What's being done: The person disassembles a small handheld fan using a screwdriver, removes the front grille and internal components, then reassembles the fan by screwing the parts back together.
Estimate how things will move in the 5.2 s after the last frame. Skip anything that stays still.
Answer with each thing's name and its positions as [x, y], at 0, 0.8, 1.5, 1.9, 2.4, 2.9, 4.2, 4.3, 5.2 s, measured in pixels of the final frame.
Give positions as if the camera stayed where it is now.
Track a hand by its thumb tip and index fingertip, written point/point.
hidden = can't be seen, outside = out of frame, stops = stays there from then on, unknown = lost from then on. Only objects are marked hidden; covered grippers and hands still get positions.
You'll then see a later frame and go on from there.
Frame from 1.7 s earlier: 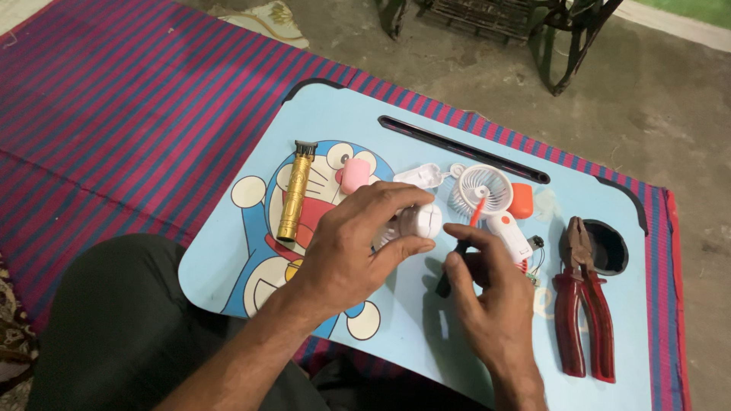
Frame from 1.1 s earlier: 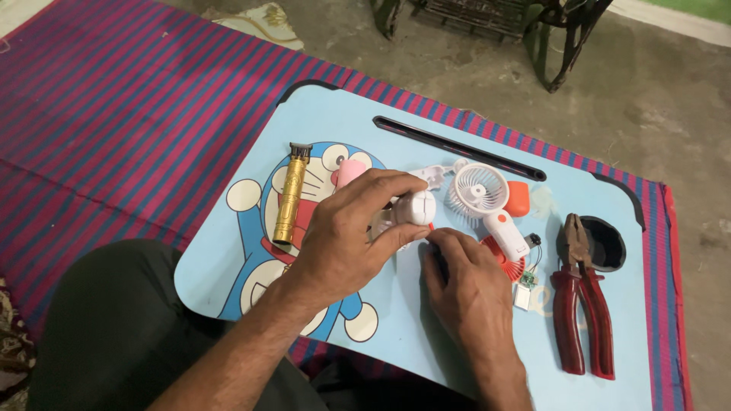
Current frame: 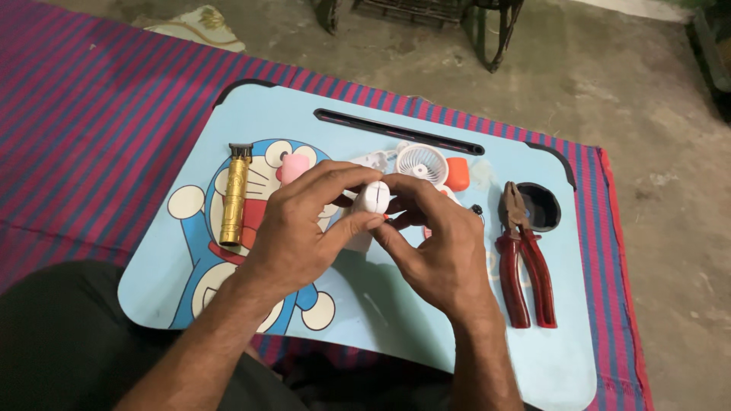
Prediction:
small white handheld fan with closed casing: [368, 210] [375, 217] [382, 221] stops
left hand: [378, 218]/[376, 175] [379, 221]/[392, 178] [388, 232]/[394, 193] [380, 239]/[396, 197] [381, 237]/[392, 194] [384, 240]/[383, 200] [375, 239]/[384, 198] stops
right hand: [373, 224]/[386, 182] [377, 229]/[394, 185] [385, 242]/[399, 200] [386, 242]/[406, 200] [387, 244]/[401, 199] [390, 247]/[399, 198] [387, 245]/[398, 199] stops

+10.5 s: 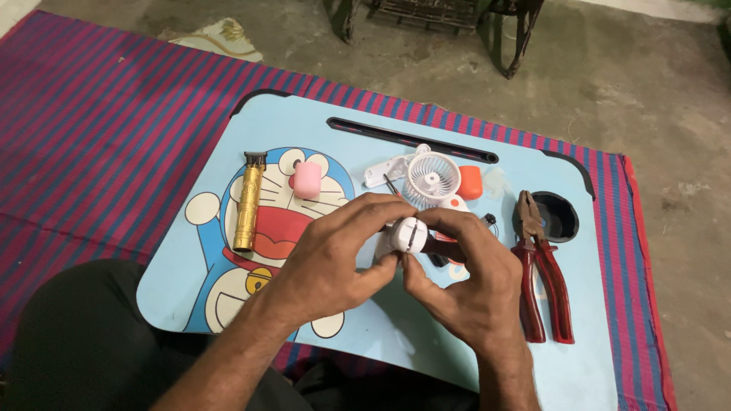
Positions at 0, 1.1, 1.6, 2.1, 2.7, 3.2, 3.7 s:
left hand: [393, 258]/[408, 206] [399, 254]/[411, 204] [402, 249]/[412, 197] [407, 240]/[408, 192] [405, 236]/[403, 194] [399, 235]/[401, 193] [407, 230]/[407, 185]
right hand: [405, 255]/[426, 214] [408, 255]/[429, 208] [413, 249]/[427, 198] [407, 254]/[428, 191] [404, 252]/[422, 189] stops

